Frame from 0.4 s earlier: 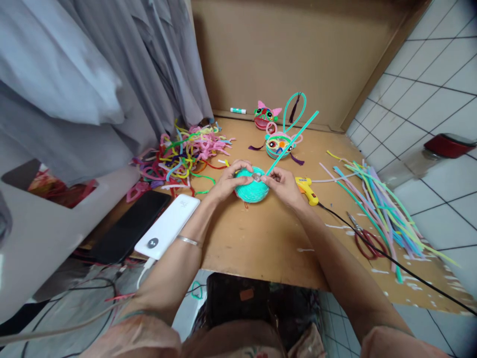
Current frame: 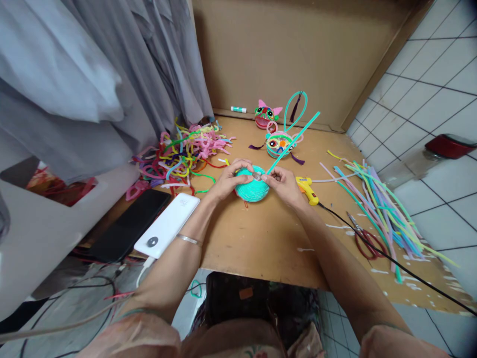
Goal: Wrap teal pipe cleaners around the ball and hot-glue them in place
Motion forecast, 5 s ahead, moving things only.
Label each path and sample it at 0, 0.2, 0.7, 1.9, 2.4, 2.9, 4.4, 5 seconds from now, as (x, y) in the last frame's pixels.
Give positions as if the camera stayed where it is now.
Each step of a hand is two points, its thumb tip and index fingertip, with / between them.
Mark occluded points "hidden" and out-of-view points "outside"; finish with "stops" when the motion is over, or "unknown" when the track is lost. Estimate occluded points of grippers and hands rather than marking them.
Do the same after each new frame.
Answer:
long teal pipe cleaner strands: (293, 143) (293, 145) (294, 147) (306, 151) (322, 166) (327, 171) (275, 129) (290, 128)
yellow hot glue gun: (306, 189) (306, 189) (306, 189) (306, 189) (306, 189) (306, 189) (297, 184) (299, 163)
left hand: (252, 180)/(251, 174) (253, 180)/(252, 174) (260, 196)/(255, 172) (258, 193)/(256, 167) (256, 195)/(257, 168) (257, 196)/(257, 168) (253, 179)/(245, 160) (254, 183)/(250, 163)
right hand: (257, 176)/(268, 182) (259, 175)/(268, 181) (261, 174)/(270, 180) (272, 171)/(271, 170) (268, 175)/(255, 174) (269, 176)/(255, 170) (297, 174)/(308, 181) (297, 170)/(305, 167)

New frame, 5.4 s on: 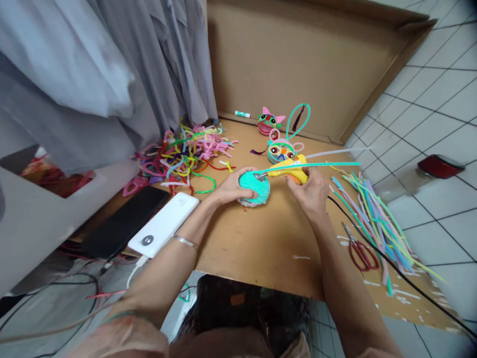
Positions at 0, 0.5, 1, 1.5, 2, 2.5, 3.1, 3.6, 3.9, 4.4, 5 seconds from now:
long teal pipe cleaner strands: (309, 165) (317, 172) (322, 171) (322, 172) (326, 174) (329, 177) (328, 197) stops
left hand: (257, 196)/(258, 173) (256, 201)/(261, 177) (256, 202)/(261, 177) (256, 203)/(262, 177) (255, 204)/(262, 179) stops

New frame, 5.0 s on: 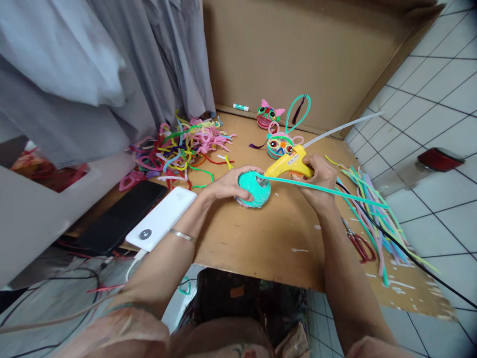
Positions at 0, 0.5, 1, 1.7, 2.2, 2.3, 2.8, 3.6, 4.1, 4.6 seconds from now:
long teal pipe cleaner strands: (326, 190) (326, 190) (311, 158) (315, 177) (313, 167) (313, 162) (315, 152) (308, 144) stops
yellow hot glue gun: (290, 162) (289, 161) (292, 175) (296, 181) stops
left hand: (252, 200)/(261, 176) (252, 200)/(261, 174) (250, 192)/(256, 169) (253, 192)/(257, 170) (254, 198)/(260, 174) (254, 198)/(260, 174) (252, 197)/(260, 173) (258, 169)/(258, 174) (256, 177)/(259, 172) (256, 177)/(259, 173)
right hand: (292, 170)/(301, 170) (294, 172)/(300, 167) (292, 180)/(301, 177) (267, 179)/(270, 164) (275, 177)/(274, 177) (271, 178)/(271, 177) (270, 180)/(271, 180) (267, 184)/(267, 184) stops

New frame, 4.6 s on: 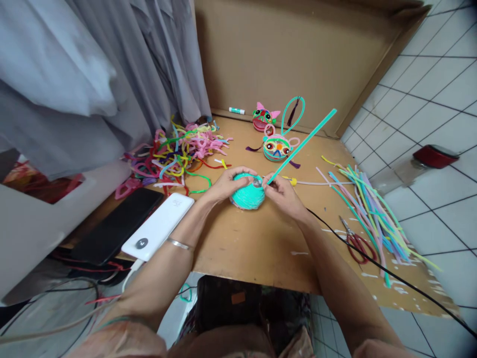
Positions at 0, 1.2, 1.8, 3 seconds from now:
long teal pipe cleaner strands: (301, 146) (300, 151) (301, 153) (302, 157)

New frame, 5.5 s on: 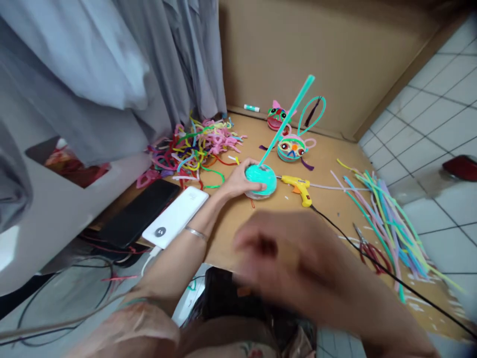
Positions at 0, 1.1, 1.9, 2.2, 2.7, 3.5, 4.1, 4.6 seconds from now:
long teal pipe cleaner strands: (285, 120) (285, 152) (287, 157) (287, 150) (293, 148) (303, 148) (300, 141) (271, 138)
left hand: (265, 187)/(258, 167) (261, 195)/(266, 172) (262, 195)/(266, 171) (262, 194)/(266, 170) (264, 194)/(266, 171) (262, 192)/(268, 170) (267, 196)/(266, 172) (262, 187)/(259, 167)
right hand: (243, 249)/(239, 257) (265, 187)/(267, 172) (272, 185)/(273, 175) (277, 186)/(272, 181) (277, 188)/(273, 174) (264, 193)/(257, 183) (260, 194)/(255, 180) (292, 182)/(307, 186)

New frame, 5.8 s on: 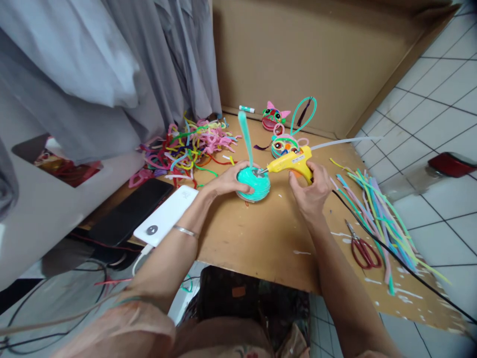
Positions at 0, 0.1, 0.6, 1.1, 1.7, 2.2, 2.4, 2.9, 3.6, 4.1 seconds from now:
long teal pipe cleaner strands: (247, 138) (252, 152) (248, 152) (239, 144) (249, 159) (244, 157) (249, 153) (245, 156) (246, 159) (249, 161)

